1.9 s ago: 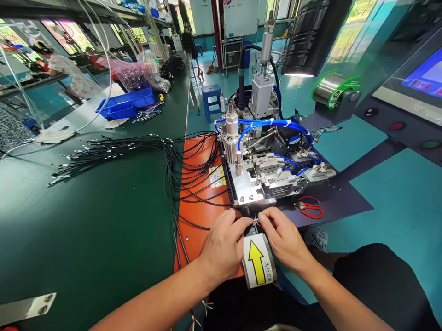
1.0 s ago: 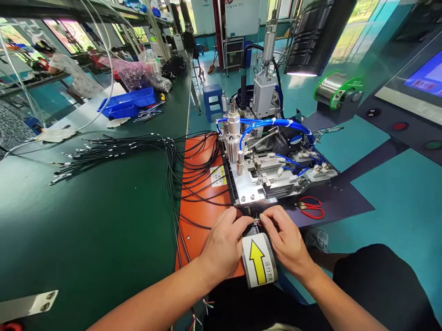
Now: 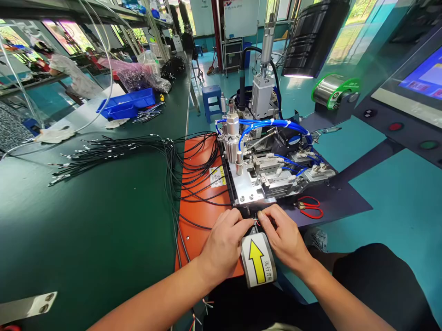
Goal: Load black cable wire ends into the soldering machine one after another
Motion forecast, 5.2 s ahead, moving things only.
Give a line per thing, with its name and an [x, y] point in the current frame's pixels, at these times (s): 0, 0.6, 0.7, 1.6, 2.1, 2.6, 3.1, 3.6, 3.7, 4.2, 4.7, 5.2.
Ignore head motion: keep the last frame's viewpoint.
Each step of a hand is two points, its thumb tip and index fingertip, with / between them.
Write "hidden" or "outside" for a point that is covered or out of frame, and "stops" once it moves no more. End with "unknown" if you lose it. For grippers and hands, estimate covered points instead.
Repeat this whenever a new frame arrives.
left hand: [248, 230]/[256, 224] [248, 230]/[258, 223] [248, 230]/[258, 223] [248, 229]/[258, 224] [249, 230]/[259, 223] [249, 231]/[257, 222] [247, 232]/[258, 224] [247, 232]/[258, 223] [246, 232]/[258, 223] [247, 232]/[258, 224] [240, 231]/[246, 229] [238, 230]/[242, 230]
right hand: [262, 215]/[262, 224] [271, 222]/[262, 217] [270, 222]/[262, 217] [261, 216]/[261, 222] [260, 215]/[261, 225] [261, 217]/[260, 225] [261, 220]/[262, 230] [265, 219]/[264, 227] [266, 217]/[259, 218] [263, 216]/[258, 219] stops

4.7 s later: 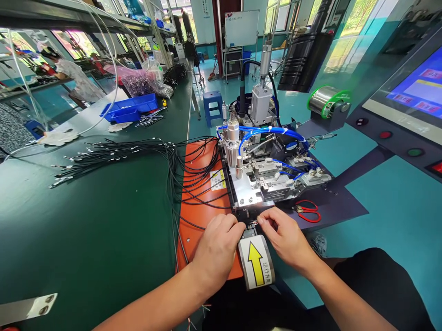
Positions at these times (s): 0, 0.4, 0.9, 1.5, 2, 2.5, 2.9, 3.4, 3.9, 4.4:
black cable with stripped wire ends: [193, 225] [191, 225] [205, 214] stops
black cable with stripped wire ends: hidden hidden [185, 264] [196, 217] [202, 220] stops
left hand: [240, 233]/[245, 231] [238, 232]/[241, 232] [282, 307]/[278, 308] [253, 248]/[260, 237] [254, 240]/[259, 236] [251, 235]/[252, 238] [250, 233]/[251, 239] [251, 234]/[252, 239] [254, 235]/[254, 237] [255, 238]/[253, 242]

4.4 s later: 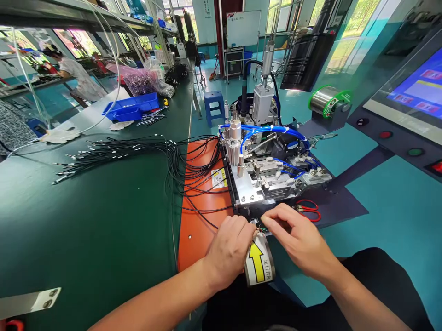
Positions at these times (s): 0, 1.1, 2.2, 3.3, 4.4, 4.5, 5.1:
left hand: [256, 235]/[253, 239] [255, 236]/[253, 240] [256, 234]/[255, 237] [239, 229]/[251, 226] [241, 228]/[249, 227] stops

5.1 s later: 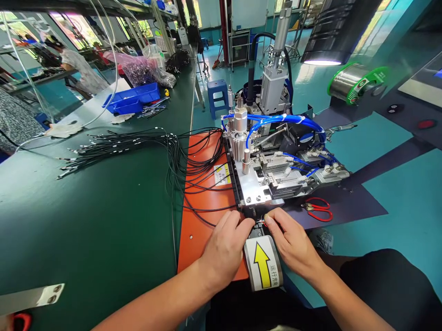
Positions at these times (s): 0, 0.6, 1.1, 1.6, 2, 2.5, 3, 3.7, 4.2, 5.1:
black cable with stripped wire ends: [203, 219] [203, 219] [202, 219] [202, 220] [201, 219] [201, 219] [201, 218] [199, 217] [209, 211] [209, 211]
left hand: [248, 229]/[254, 229] [247, 230]/[252, 229] [247, 228]/[250, 232] [248, 231]/[251, 231] [247, 230]/[251, 230] [247, 230]/[252, 229] [247, 229]/[253, 228] [241, 231]/[245, 231] [205, 236]/[221, 234] [216, 248]/[228, 256]
right hand: [267, 218]/[270, 230] [267, 218]/[268, 229] [268, 217]/[269, 229] [266, 223]/[267, 232] [268, 221]/[270, 232] [266, 217]/[264, 223] [267, 214]/[266, 224] [263, 213]/[269, 229] [289, 248]/[291, 260] [303, 247]/[299, 257]

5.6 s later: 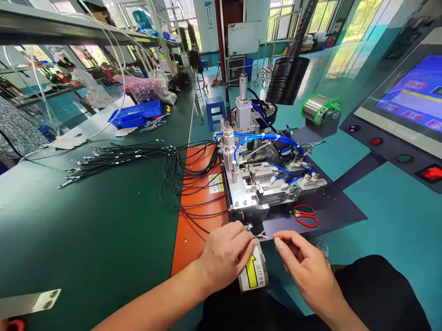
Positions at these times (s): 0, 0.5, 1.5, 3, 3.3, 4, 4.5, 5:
left hand: [253, 242]/[253, 243] [246, 238]/[243, 248] [244, 237]/[248, 231] [238, 234]/[246, 228] [241, 233]/[245, 234] [240, 235]/[244, 236] stops
right hand: [276, 240]/[273, 241] [262, 229]/[261, 241] [256, 222]/[257, 233] [253, 220]/[255, 231] [259, 222]/[256, 227] [257, 228]/[255, 239] [257, 229]/[253, 238] [256, 226]/[258, 239]

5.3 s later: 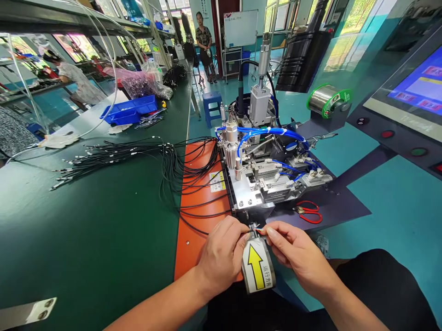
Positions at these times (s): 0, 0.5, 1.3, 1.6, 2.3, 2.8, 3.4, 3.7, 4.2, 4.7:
left hand: [245, 236]/[249, 237] [245, 236]/[248, 239] [244, 234]/[247, 239] [244, 235]/[248, 240] [246, 236]/[249, 239] [242, 235]/[253, 227] stops
right hand: [268, 229]/[263, 238] [266, 226]/[267, 242] [264, 229]/[258, 231] [263, 230]/[256, 230] [262, 225]/[258, 233] [261, 220]/[259, 228] [260, 219]/[258, 228] [260, 219]/[259, 228] stops

